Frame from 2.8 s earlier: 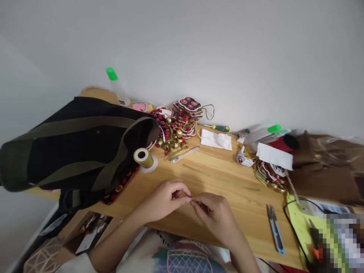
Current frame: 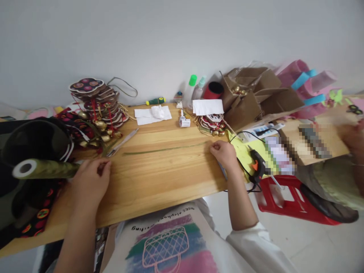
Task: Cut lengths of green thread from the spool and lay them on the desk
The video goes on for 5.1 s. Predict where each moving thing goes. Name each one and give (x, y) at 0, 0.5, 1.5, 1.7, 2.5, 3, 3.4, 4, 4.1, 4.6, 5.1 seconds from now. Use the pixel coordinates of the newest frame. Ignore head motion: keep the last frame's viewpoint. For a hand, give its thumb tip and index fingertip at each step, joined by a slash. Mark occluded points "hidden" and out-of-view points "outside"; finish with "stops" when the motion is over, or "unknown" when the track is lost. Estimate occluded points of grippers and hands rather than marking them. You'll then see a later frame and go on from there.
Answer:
blue thread snips: (222, 169) (222, 169) (222, 169) (222, 169) (222, 169) (222, 165) (222, 164) (222, 162) (222, 162) (191, 171) (136, 176)
right hand: (213, 149)/(211, 149) (212, 147)/(212, 148) (211, 147)/(211, 147) (211, 146)/(211, 147) (216, 146)/(215, 146) (220, 165)/(227, 163) (221, 166)/(225, 165) (220, 168)/(227, 164) (221, 167)/(226, 164) (189, 178)/(187, 178) (138, 168)/(137, 181)

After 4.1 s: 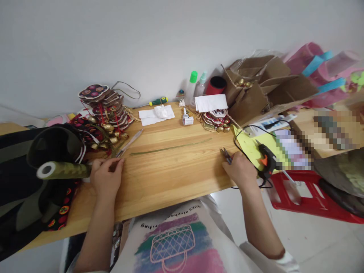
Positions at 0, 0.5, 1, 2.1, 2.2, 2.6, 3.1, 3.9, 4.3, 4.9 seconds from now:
blue thread snips: (227, 158) (195, 167) (140, 175) (132, 170) stops
right hand: (227, 163)/(232, 160) (194, 175)/(193, 175) (144, 167)/(144, 179) (135, 161)/(132, 170) (135, 161)/(131, 169) (133, 162)/(131, 169) stops

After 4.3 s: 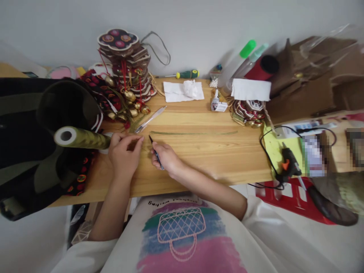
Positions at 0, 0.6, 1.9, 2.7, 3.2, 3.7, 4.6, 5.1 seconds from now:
blue thread snips: (156, 153) (156, 154) (156, 153) (202, 158) (210, 164) (233, 153) (252, 138) (251, 137)
left hand: (142, 138)/(140, 138) (142, 138)/(141, 138) (138, 137)/(138, 136) (170, 164)/(170, 163) (185, 171)/(186, 171) (173, 162)/(172, 163) (148, 139)/(146, 143) (145, 139)/(143, 141)
right hand: (153, 143)/(153, 151) (154, 143)/(153, 152) (153, 143)/(153, 152) (195, 159)/(192, 161) (203, 171)/(198, 168) (222, 152)/(223, 156) (244, 140)/(245, 143) (243, 139)/(244, 143)

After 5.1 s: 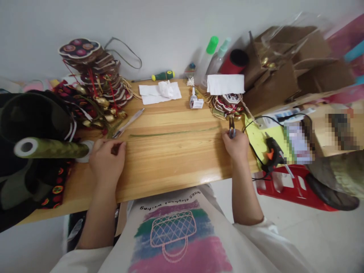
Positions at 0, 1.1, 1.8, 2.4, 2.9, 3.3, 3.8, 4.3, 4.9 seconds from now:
blue thread snips: (232, 130) (232, 129) (232, 129) (232, 129) (235, 130) (210, 143) (148, 159) (137, 153) (137, 154)
right hand: (225, 133)/(226, 137) (223, 131)/(225, 134) (226, 130)/(225, 135) (226, 130)/(225, 134) (242, 124)/(228, 132) (214, 129)/(205, 140) (138, 148)/(141, 162) (130, 141)/(131, 153) (130, 143)/(131, 154)

